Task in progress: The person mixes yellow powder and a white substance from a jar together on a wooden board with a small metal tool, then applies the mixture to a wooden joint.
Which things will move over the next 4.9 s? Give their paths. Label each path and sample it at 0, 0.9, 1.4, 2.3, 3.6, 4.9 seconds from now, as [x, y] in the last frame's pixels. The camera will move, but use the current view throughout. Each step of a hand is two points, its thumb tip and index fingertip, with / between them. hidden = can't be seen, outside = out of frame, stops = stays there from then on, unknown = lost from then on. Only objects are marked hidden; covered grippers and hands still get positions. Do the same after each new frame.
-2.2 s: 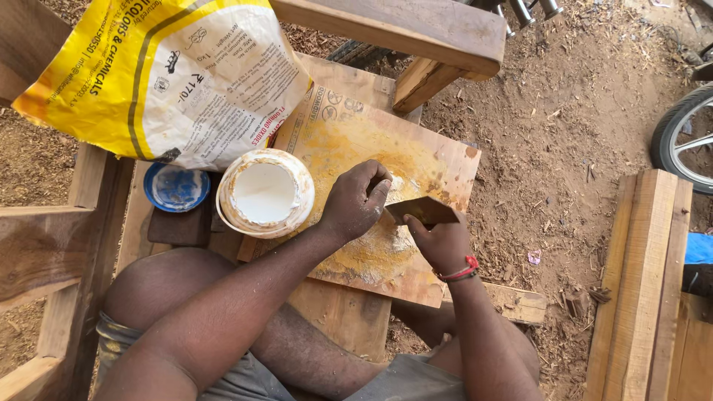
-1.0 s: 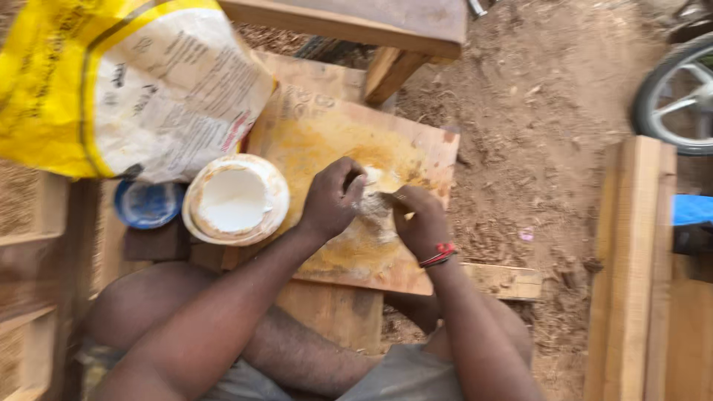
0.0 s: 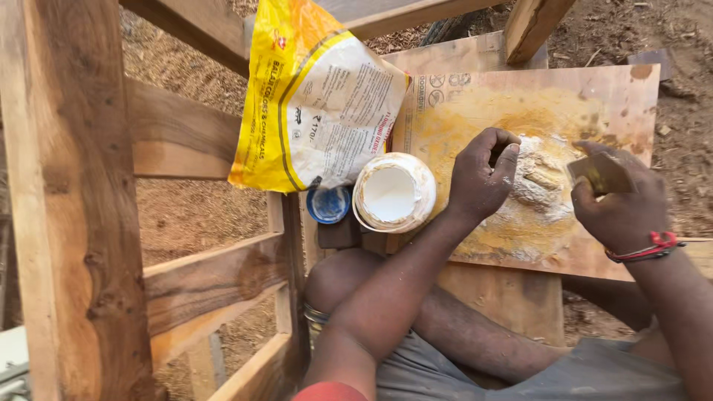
small flat metal scraper: [597, 174] [573, 189] [555, 193] [547, 204] [563, 185] [548, 192]
left hand: [513, 148]/[511, 146] [508, 155]/[505, 157] stops
right hand: [574, 180]/[572, 154] [528, 194]/[560, 173] [538, 190]/[538, 187] [538, 198]/[536, 194] [553, 188]/[554, 178] [544, 195]/[543, 188]

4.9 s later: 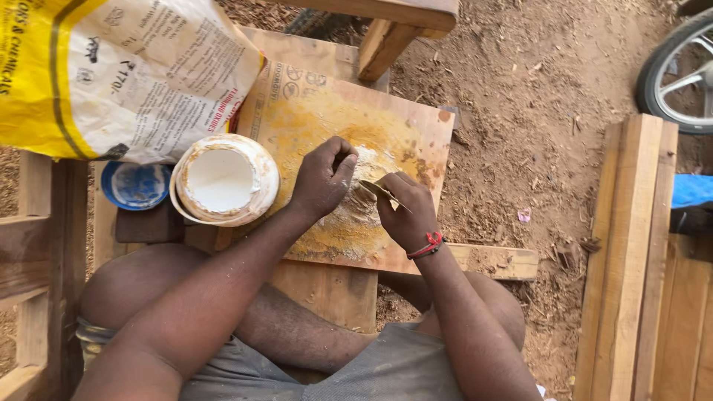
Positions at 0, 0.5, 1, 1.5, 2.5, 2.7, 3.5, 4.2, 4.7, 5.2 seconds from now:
small flat metal scraper: [383, 194] [374, 195] [378, 191] [380, 187] [402, 174] [378, 179] [406, 207] [393, 194] [387, 191] [388, 184]
right hand: [380, 197]/[381, 190] [373, 200]/[369, 194] [378, 192]/[375, 187] [382, 192]/[382, 186] [395, 175]/[395, 170] [383, 181]/[384, 176] [391, 210]/[389, 207] [387, 192]/[385, 188] [384, 191]/[383, 186] [388, 184]/[384, 181]

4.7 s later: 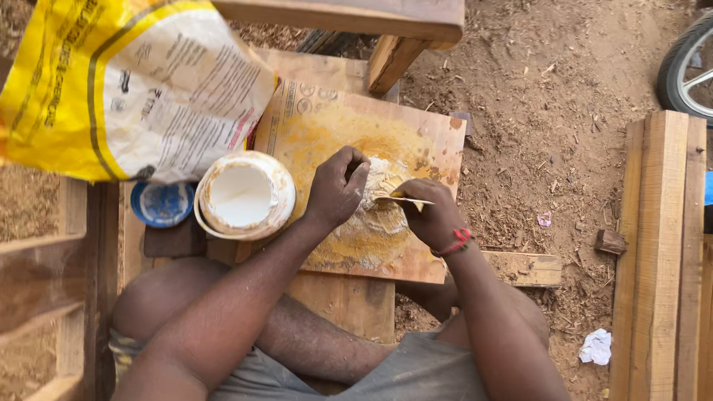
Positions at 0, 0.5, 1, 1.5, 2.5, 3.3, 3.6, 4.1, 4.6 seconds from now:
small flat metal scraper: [403, 200] [404, 194] [407, 191] [399, 206] [389, 208] [412, 194] [396, 221] [444, 177] [423, 170]
left hand: [365, 167]/[363, 169] [365, 168]/[363, 170] [366, 168]/[363, 170] [362, 168]/[359, 170] [359, 165]/[357, 168] [363, 161]/[361, 162] [365, 159]/[361, 160] [369, 168]/[367, 169] [373, 184]/[369, 182]
right hand: [401, 200]/[399, 196] [404, 193]/[399, 191] [404, 192]/[402, 189] [395, 202]/[389, 198] [390, 207]/[385, 203] [402, 205]/[395, 195] [400, 226]/[386, 220] [433, 188]/[438, 169] [396, 177]/[424, 160]

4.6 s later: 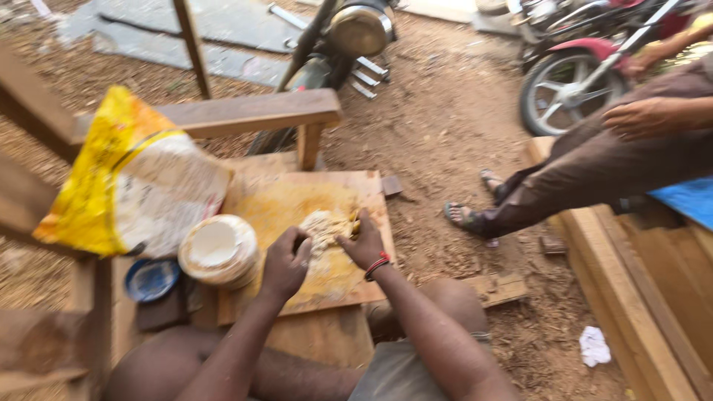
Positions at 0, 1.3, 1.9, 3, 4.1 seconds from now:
small flat metal scraper: [356, 225] [376, 244] [336, 242] [329, 249] [336, 231]
left hand: [307, 241]/[305, 241] [299, 239]/[297, 237] [296, 237]/[295, 237] [291, 234]/[289, 234] [290, 234]/[289, 229]
right hand: [336, 237]/[355, 216] [371, 246]/[377, 240] [330, 246]/[331, 241] [322, 244]/[319, 242] [329, 230]/[328, 228]

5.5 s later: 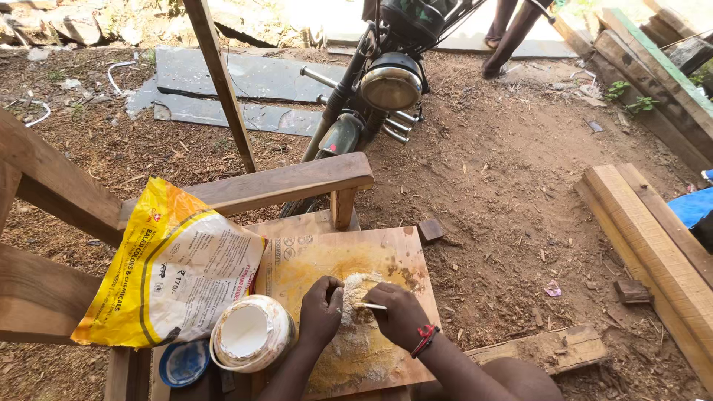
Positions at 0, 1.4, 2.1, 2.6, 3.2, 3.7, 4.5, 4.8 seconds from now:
small flat metal scraper: [370, 306] [381, 309] [391, 293] [384, 289] [386, 294] [388, 293] [372, 302] [369, 305]
right hand: [370, 304]/[368, 304] [375, 304]/[373, 304] [387, 299]/[386, 277] [373, 297]/[381, 281] [364, 304]/[386, 288] [362, 311]/[387, 294] [361, 305]/[358, 295] [360, 305]/[356, 298]

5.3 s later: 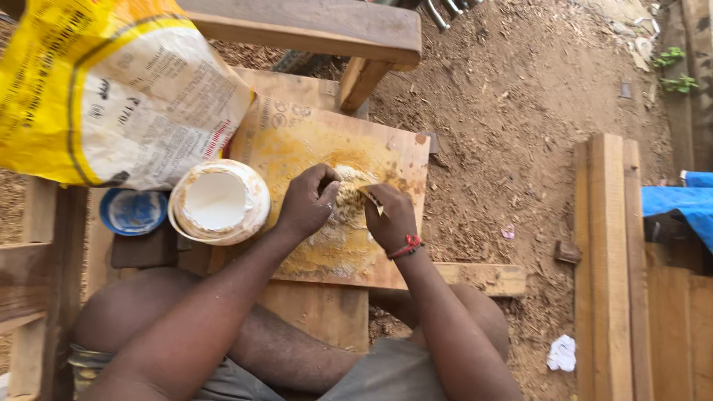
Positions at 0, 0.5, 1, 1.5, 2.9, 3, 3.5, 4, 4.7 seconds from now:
small flat metal scraper: [370, 198] [361, 199] [350, 210] [349, 218] [369, 205] [367, 210] [393, 196] [373, 200] [352, 213]
left hand: [338, 184]/[334, 182] [320, 177]/[324, 173] [313, 173]/[319, 170] [311, 171]/[316, 169] [321, 173]/[323, 172] stops
right hand: [368, 197]/[364, 187] [356, 202]/[352, 195] [349, 211]/[342, 203] [345, 214]/[338, 203] [363, 205]/[360, 199] [363, 206]/[359, 200] [388, 193]/[386, 184] [362, 200]/[355, 192] [349, 211]/[341, 204]

